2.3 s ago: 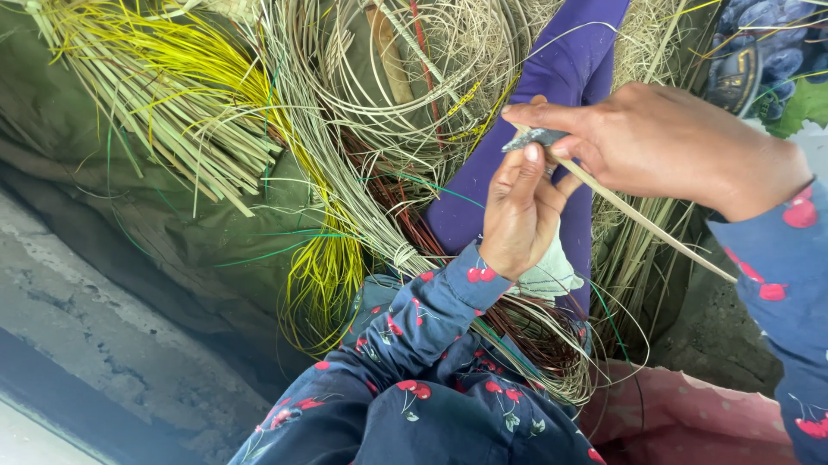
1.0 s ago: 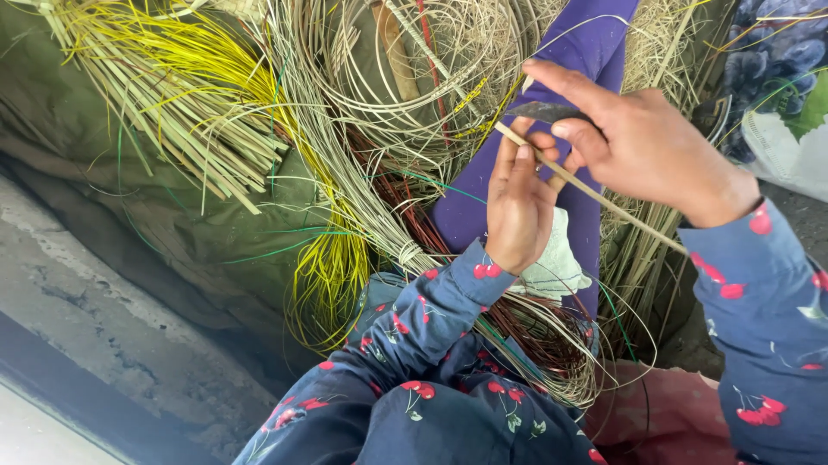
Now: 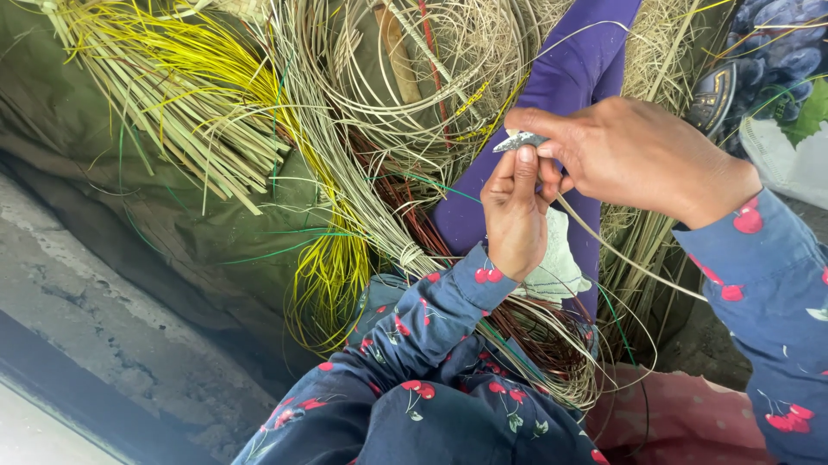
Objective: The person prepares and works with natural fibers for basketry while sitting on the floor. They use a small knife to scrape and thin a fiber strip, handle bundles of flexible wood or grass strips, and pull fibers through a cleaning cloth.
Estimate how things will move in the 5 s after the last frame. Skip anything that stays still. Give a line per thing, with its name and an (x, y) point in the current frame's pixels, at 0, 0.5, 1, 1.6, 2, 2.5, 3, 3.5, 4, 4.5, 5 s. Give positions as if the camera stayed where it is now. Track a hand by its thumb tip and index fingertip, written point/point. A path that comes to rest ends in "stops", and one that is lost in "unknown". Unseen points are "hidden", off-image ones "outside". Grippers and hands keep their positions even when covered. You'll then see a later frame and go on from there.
small curved dark knife: (533, 139) (553, 138) (525, 143) (551, 141) (551, 138) (518, 140) (539, 118) (541, 145) (543, 137) (519, 120) (538, 255)
long flexible cane strip: (660, 280) (676, 253) (664, 283) (682, 247) (689, 244) (667, 266) (654, 238) (656, 262) (651, 261) (633, 243) (700, 259)
left hand: (525, 152)/(546, 176) (537, 156)/(548, 171) (536, 155)/(557, 176) (549, 154)/(541, 112) (534, 152)/(549, 156) (519, 149)/(526, 111) (514, 148)/(529, 130) (509, 153)/(510, 122) (515, 153)/(525, 133) (510, 144)/(512, 129) (509, 137)/(503, 124)
right hand: (567, 160)/(516, 137) (583, 146)/(517, 106) (582, 168)/(545, 145) (584, 142)/(520, 116) (567, 144)/(509, 114) (563, 148)/(502, 122) (561, 131)/(507, 88) (558, 148)/(499, 110) (543, 143)/(493, 115) (539, 125)/(506, 99) (556, 263)/(526, 240)

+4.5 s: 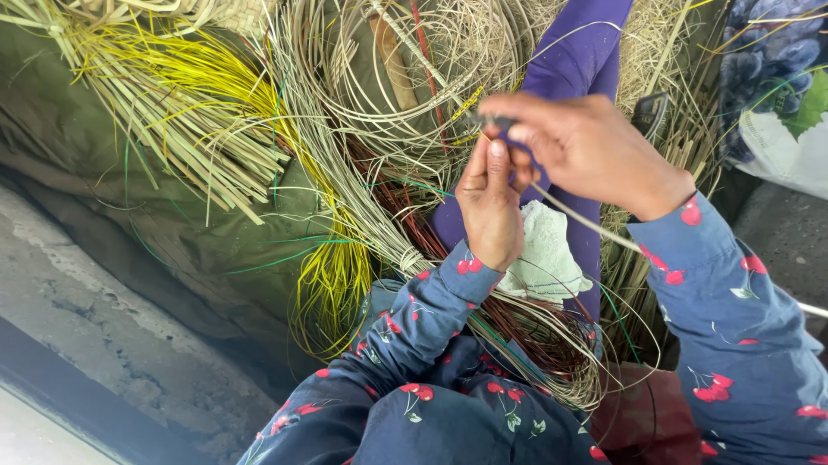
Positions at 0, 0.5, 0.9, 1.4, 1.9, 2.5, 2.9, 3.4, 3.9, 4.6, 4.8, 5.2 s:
small curved dark knife: (507, 124) (533, 256) (532, 282) stops
long flexible cane strip: (621, 242) (690, 256) (664, 255) (578, 265) (624, 396) (700, 422) (671, 418) (682, 429) (695, 435) (592, 309) (579, 291) (568, 299)
left hand: (497, 148)/(500, 133) (498, 140)/(493, 128) (437, 122)/(413, 94) (193, 84)/(167, 43) (515, 4)/(515, 2) outside (825, 179)/outside (761, 201)/outside (770, 210)/(802, 207) (635, 13)/(625, 28) outside/(602, 14) (598, 46)/(583, 60)
right hand: (522, 128)/(490, 104) (548, 263)/(518, 241) (571, 259)/(562, 239) outside outside outside outside outside/(813, 204) outside/(791, 227) (800, 185)/(780, 198) (794, 165)/(769, 180) (763, 137)/(720, 126)

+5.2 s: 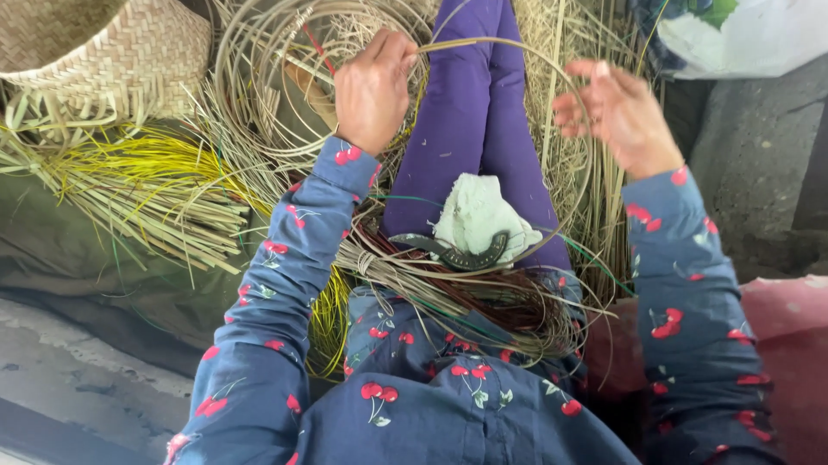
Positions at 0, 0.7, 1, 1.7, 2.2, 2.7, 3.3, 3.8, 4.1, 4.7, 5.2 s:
long flexible cane strip: (485, 270) (486, 265) (485, 268) (471, 286) (505, 324) (509, 310) (509, 313) (510, 310) (511, 309) (523, 310) (508, 306)
thin pale binding fiber: hidden hidden hidden hidden (383, 42) (438, 255) (376, 59) (389, 236) (353, 209) (351, 232) (351, 215)
left hand: (412, 45)/(404, 60) (348, 84)/(355, 80) (325, 93)/(327, 91) (378, 108)/(385, 103) (407, 113)/(423, 114) (447, 116)/(444, 106) (249, 55)/(266, 55) (473, 118)/(481, 112) (489, 112)/(480, 114) (457, 133)/(485, 96) (454, 107)/(471, 88)
right hand: (593, 67)/(568, 68) (541, 138)/(537, 134) (522, 76)/(510, 83) (534, 30)/(522, 26) (478, 78)/(469, 75) (492, 105)/(481, 102) (513, 108)/(497, 102) (510, 112)/(497, 109) (518, 108)/(503, 109) (527, 110)/(508, 114) (513, 98)/(484, 97)

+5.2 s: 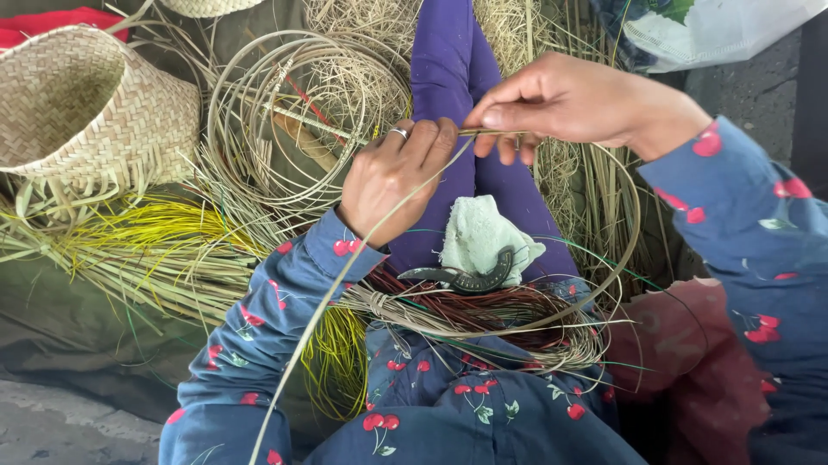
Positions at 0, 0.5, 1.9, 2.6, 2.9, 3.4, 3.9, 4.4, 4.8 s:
long flexible cane strip: (517, 328) (517, 329) (513, 329) (512, 328) (511, 328) (514, 327) (509, 330) (505, 325) (500, 328)
thin pale binding fiber: (352, 260) (357, 231) (448, 171) (453, 189) (450, 184) (428, 108) (455, 85) (455, 75) (455, 102)
left hand: (436, 144)/(449, 124) (432, 146)/(446, 127) (431, 133)/(441, 124) (453, 143)/(453, 148) (434, 146)/(446, 150) (440, 152)/(452, 151) (437, 143)/(449, 144) (466, 172)/(461, 156) (471, 172)/(491, 187)
right hand: (490, 129)/(462, 130) (492, 117)/(482, 121) (495, 138)/(466, 121) (503, 148)/(470, 148) (485, 166)/(466, 142) (480, 137)/(485, 145) (481, 147)/(473, 133) (507, 128)/(491, 122) (503, 139)/(493, 148)

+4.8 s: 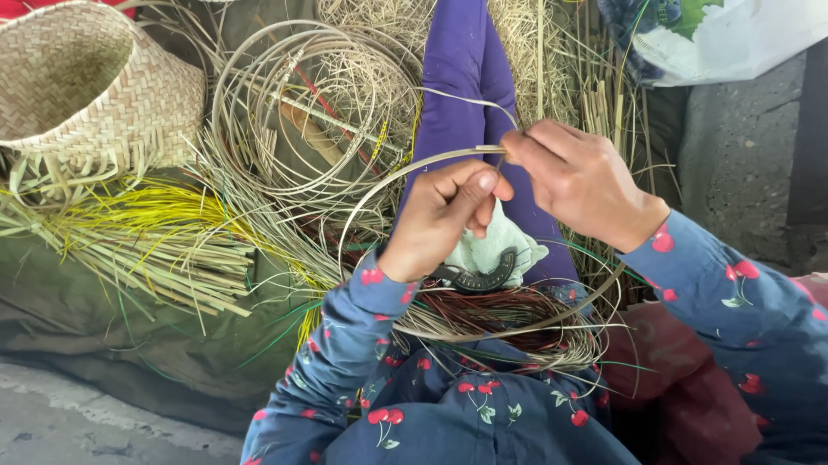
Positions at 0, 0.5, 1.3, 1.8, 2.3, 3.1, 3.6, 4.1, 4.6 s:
long flexible cane strip: (511, 332) (513, 331) (521, 336) (527, 330) (524, 331) (523, 327) (521, 321) (517, 316) (519, 326)
thin pale binding fiber: (479, 102) (458, 99) (451, 121) (506, 164) (500, 142) (476, 114) (447, 91) (464, 130) (462, 117)
left hand: (491, 173)/(510, 190) (450, 124)/(455, 149) (498, 184)/(488, 137) (500, 188)/(519, 185) (478, 73)/(500, 98) (436, 98)/(431, 79) (486, 141)/(494, 109) (481, 173)/(471, 150) (500, 180)/(523, 171)
right hand: (525, 142)/(512, 151) (514, 149)/(497, 125) (551, 141)/(512, 127) (557, 137)/(521, 123) (542, 159)/(514, 149) (559, 155)/(515, 143) (549, 154)/(505, 140) (568, 145)/(517, 129) (561, 146)/(525, 157)

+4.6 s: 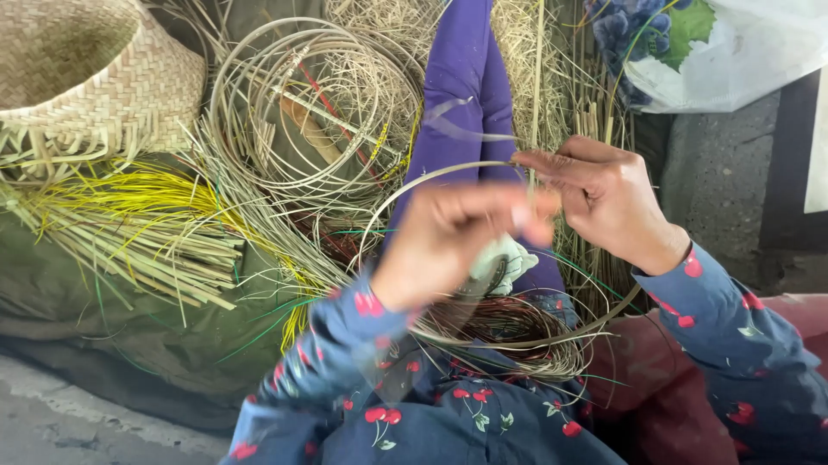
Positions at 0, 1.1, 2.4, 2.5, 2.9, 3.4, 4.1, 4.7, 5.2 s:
long flexible cane strip: (524, 344) (527, 341) (537, 341) (536, 319) (540, 325) (552, 330) (552, 335) (529, 351) (518, 349)
thin pale binding fiber: (485, 137) (482, 113) (483, 133) (492, 114) (474, 118) (478, 143) (585, 107) (499, 120) (502, 165)
left hand: (526, 201)/(549, 194) (515, 179)/(516, 149) (508, 175)/(514, 160) (519, 156)/(514, 127) (532, 174)/(536, 173) (625, 217)/(615, 214) (532, 175)/(536, 171) (493, 116)/(494, 135) (483, 131)/(486, 144)
right hand: (573, 172)/(539, 179) (561, 164)/(525, 146) (556, 149)/(521, 135) (566, 142)/(530, 130) (553, 159)/(531, 137) (543, 170)/(527, 157) (558, 149)/(550, 145) (542, 170)/(533, 156) (505, 190)/(500, 196)

